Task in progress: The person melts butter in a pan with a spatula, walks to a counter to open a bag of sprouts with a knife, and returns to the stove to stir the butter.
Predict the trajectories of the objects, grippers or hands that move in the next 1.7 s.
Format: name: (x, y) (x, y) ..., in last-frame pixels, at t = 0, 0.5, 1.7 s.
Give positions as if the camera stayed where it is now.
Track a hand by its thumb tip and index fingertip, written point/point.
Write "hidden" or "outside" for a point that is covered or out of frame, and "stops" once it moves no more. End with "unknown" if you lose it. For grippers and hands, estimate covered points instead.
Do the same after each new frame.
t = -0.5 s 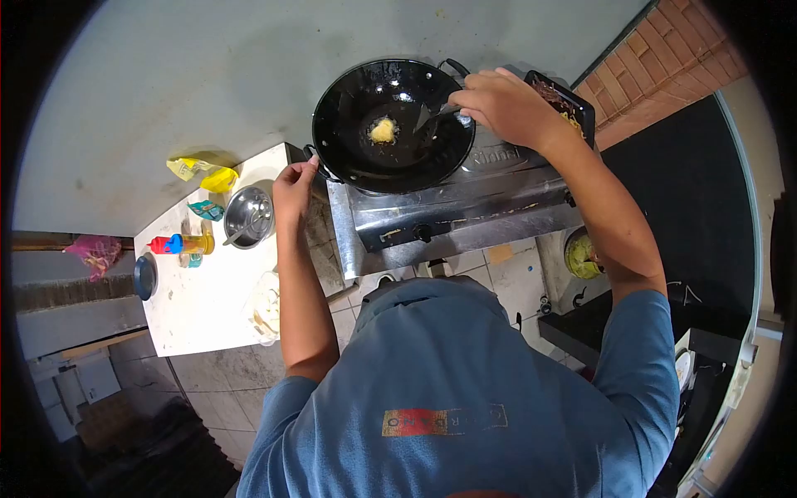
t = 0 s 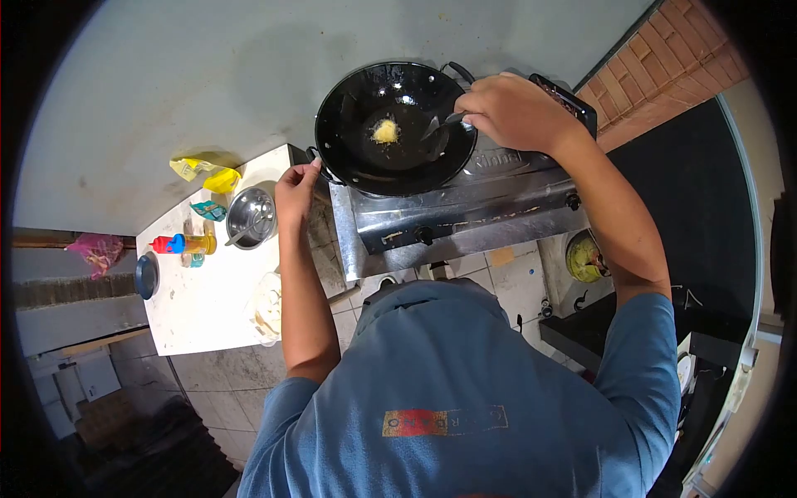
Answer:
slotted metal spatula: (448, 121) (410, 132) (412, 111)
left hand: (318, 160)/(316, 172) (301, 164)/(309, 176) (285, 188)/(294, 200)
right hand: (473, 116)/(468, 110) (440, 118)/(437, 114) (459, 85)/(462, 88)

